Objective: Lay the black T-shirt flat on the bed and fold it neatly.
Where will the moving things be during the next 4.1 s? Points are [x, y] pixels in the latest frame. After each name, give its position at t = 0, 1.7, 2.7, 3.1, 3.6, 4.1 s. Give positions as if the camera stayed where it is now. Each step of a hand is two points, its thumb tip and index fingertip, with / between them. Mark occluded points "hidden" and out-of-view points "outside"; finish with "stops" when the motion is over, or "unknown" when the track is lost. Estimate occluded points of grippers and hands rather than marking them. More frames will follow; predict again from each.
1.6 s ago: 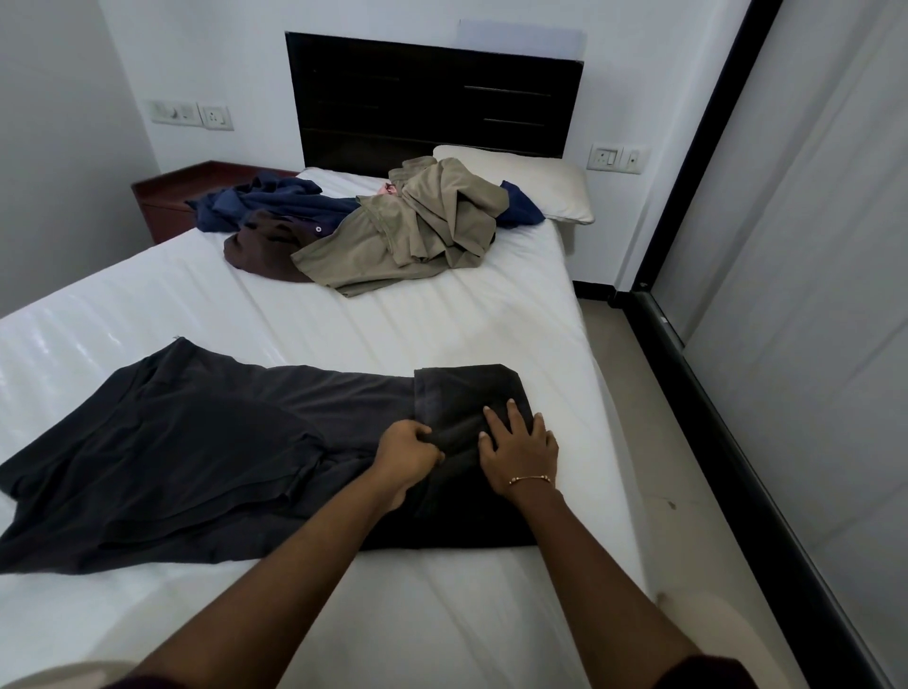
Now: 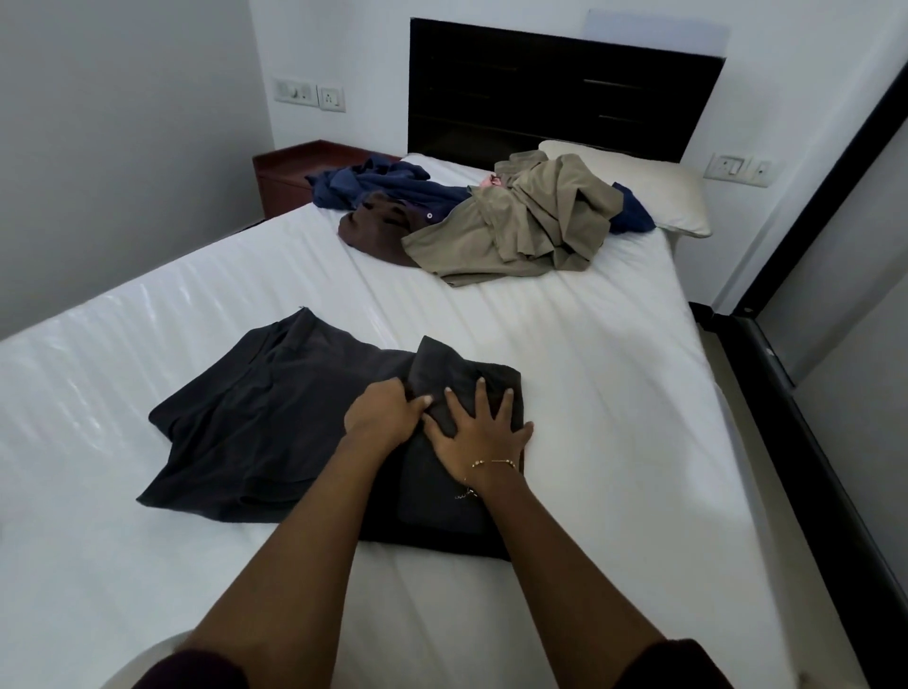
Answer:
black collared T-shirt: [333, 433] [376, 447] [348, 443] [357, 440] [375, 446] [387, 394]
left hand: [416, 387]/[399, 400] [355, 359]/[370, 387] [323, 389]/[272, 388] [308, 394]/[282, 394] [315, 416]/[301, 424] [313, 371]/[332, 379]
right hand: [420, 416]/[447, 384] [357, 368]/[360, 367] [336, 383]/[353, 357] [330, 435]/[337, 442] [264, 591]/[329, 457] [400, 423]/[384, 370]

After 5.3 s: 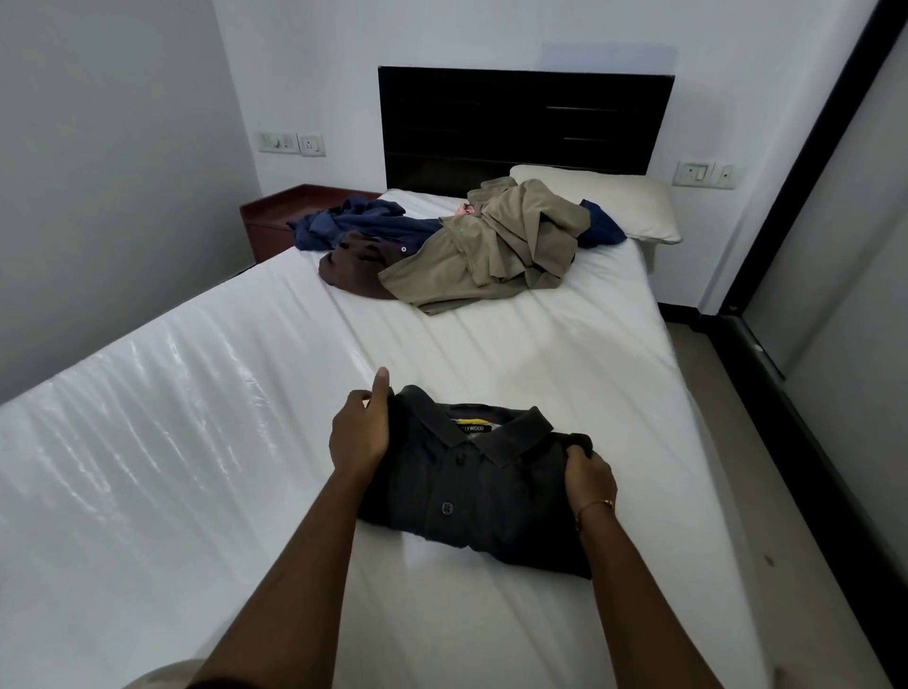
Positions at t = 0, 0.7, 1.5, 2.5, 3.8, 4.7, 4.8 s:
black collared T-shirt: [475, 483] [472, 485] [474, 482] [445, 448] outside outside outside
left hand: [384, 374]/[386, 407] [413, 392]/[388, 400] [393, 405]/[399, 404] [327, 373]/[321, 413] outside outside outside
right hand: [579, 448]/[570, 455] [583, 443]/[594, 457] [592, 453]/[607, 439] [488, 407]/[489, 412] outside outside outside

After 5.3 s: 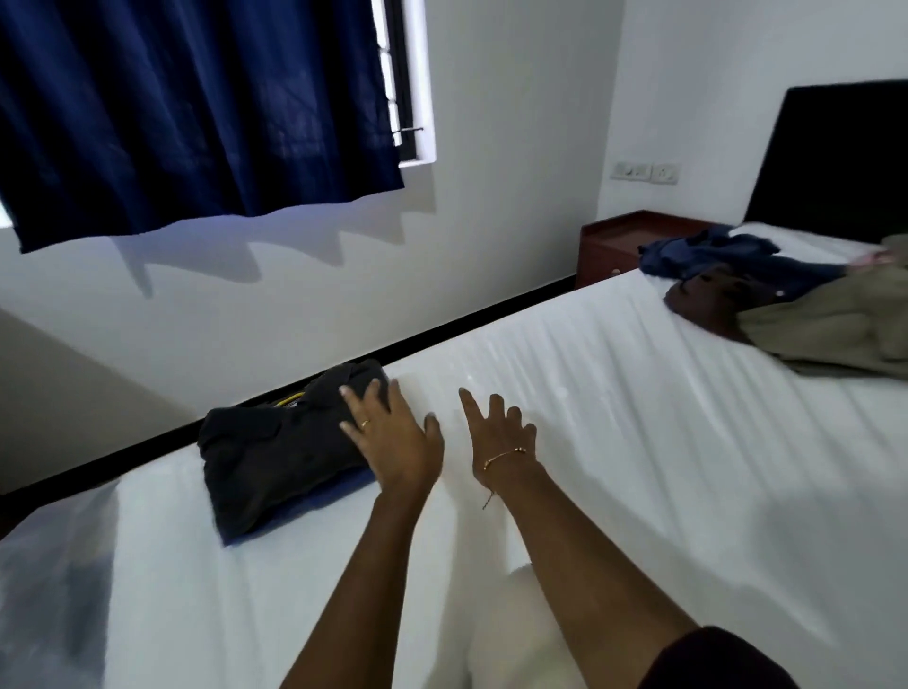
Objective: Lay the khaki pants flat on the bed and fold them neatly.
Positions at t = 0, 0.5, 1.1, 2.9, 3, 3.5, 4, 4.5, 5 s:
khaki pants: [844, 320] [844, 320] [844, 320] outside outside outside [864, 511] outside outside
left hand: [436, 406]/[399, 375] [733, 393]/[716, 366] [814, 377]/[786, 356] [632, 480]/[605, 511] [833, 562]/[870, 566] [849, 433]/outside [795, 409]/[808, 408] outside [879, 503]/[785, 492]
right hand: [500, 455]/[477, 378] [822, 429]/[810, 395] [845, 389]/[828, 378] [834, 502]/[835, 531] outside outside [884, 658]/outside outside outside

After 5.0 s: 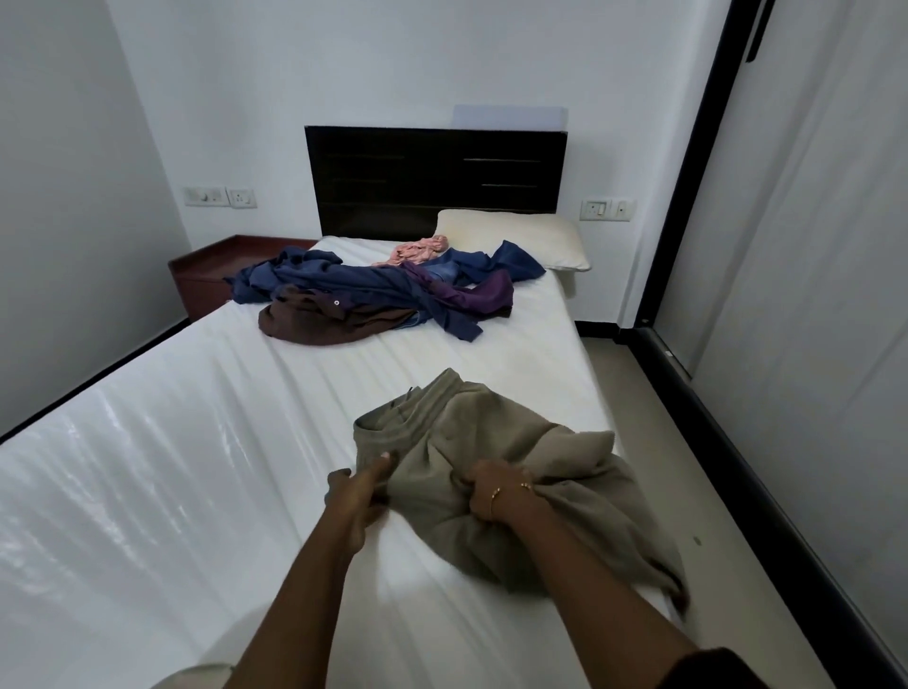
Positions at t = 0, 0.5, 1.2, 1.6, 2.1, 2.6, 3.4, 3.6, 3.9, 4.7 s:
khaki pants: [511, 476] [500, 534] [494, 546] [557, 482] [618, 318] [645, 361] [649, 411] [647, 398] [695, 409] [695, 374]
left hand: [398, 448]/[364, 467] [380, 445]/[395, 461] [393, 459]/[391, 457] [419, 364]/[409, 354] [452, 95]/[437, 77] [430, 283]/[425, 278] [423, 257]/[435, 232] [430, 228]/[451, 200] [502, 199]/[518, 190] [768, 3]/outside
right hand: [465, 507]/[476, 495] [451, 450]/[436, 430] [499, 416]/[492, 406] [623, 315]/[619, 297] outside outside outside outside outside [876, 67]/outside

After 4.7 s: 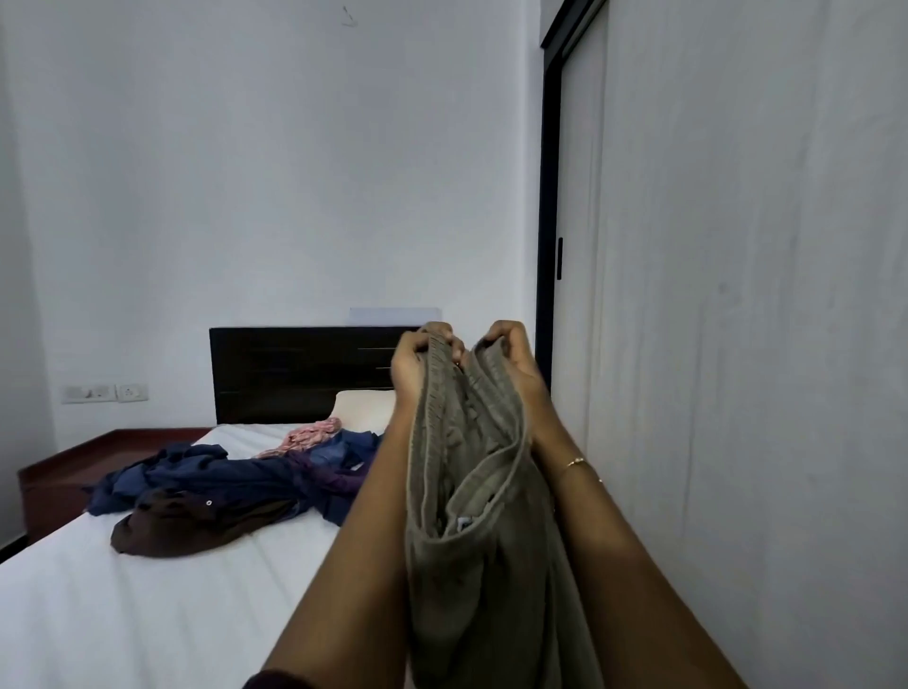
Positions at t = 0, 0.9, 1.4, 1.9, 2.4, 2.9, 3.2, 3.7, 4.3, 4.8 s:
khaki pants: [485, 547] [437, 576] [458, 573] [402, 590] [383, 613] [373, 621] [338, 635] [339, 627] [338, 620] [304, 642]
left hand: [431, 332]/[445, 339] [352, 464]/[373, 467] [258, 429]/[269, 431] [381, 417]/[377, 401] [376, 439]/[378, 449] [296, 426]/[306, 429] [235, 400]/[247, 404] [195, 399]/[203, 403] [178, 402]/[190, 403] [139, 408]/[150, 405]
right hand: [490, 362]/[489, 346] [440, 381]/[437, 364] [486, 405]/[486, 392] [390, 433]/[401, 424] [369, 447]/[374, 443] [400, 556]/[403, 564] [378, 602]/[387, 622] [391, 528]/[407, 575] [434, 529]/[435, 548] [385, 600]/[385, 611]

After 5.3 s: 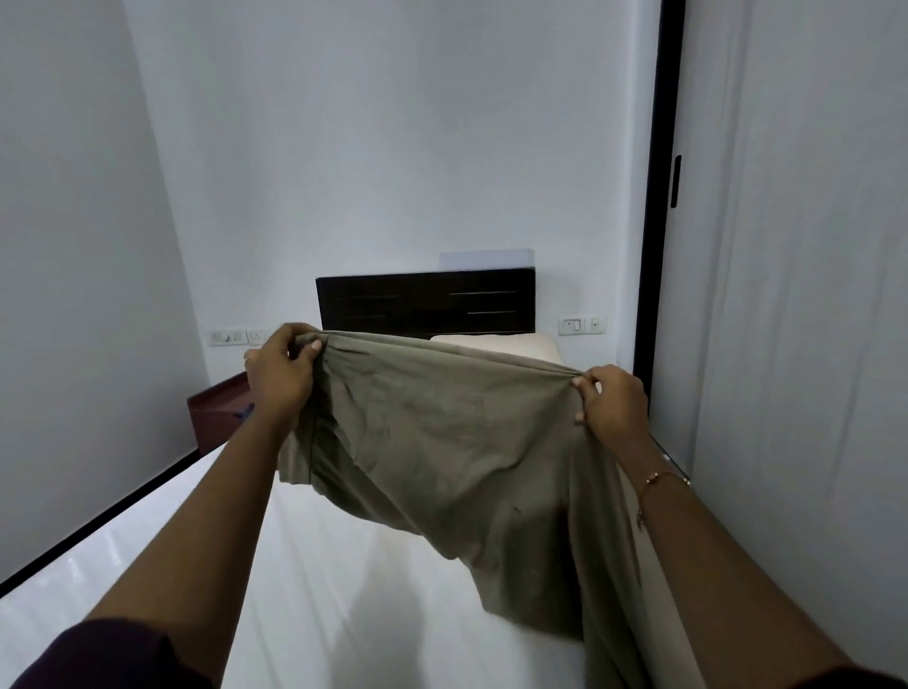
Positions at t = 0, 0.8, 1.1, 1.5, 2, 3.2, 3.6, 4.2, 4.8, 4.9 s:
khaki pants: [482, 462] [380, 361] [337, 573] [324, 597] [261, 588] [291, 606] [312, 604] [323, 563] [311, 568] [311, 585]
left hand: [314, 340]/[309, 324] [194, 363]/[206, 347] [99, 581]/[38, 604] [86, 632]/[73, 630] outside [343, 619]/[338, 590] [391, 639]/[371, 584] [395, 575]/[372, 548] [409, 611]/[417, 605] [416, 657]/[436, 644]
right hand: [577, 378]/[579, 397] [415, 349]/[419, 361] [241, 677]/[260, 673] outside [112, 663]/[108, 653] [448, 611]/[436, 585] [418, 635]/[433, 572] [415, 559]/[425, 523] [549, 612]/[535, 574] [575, 651]/[572, 621]

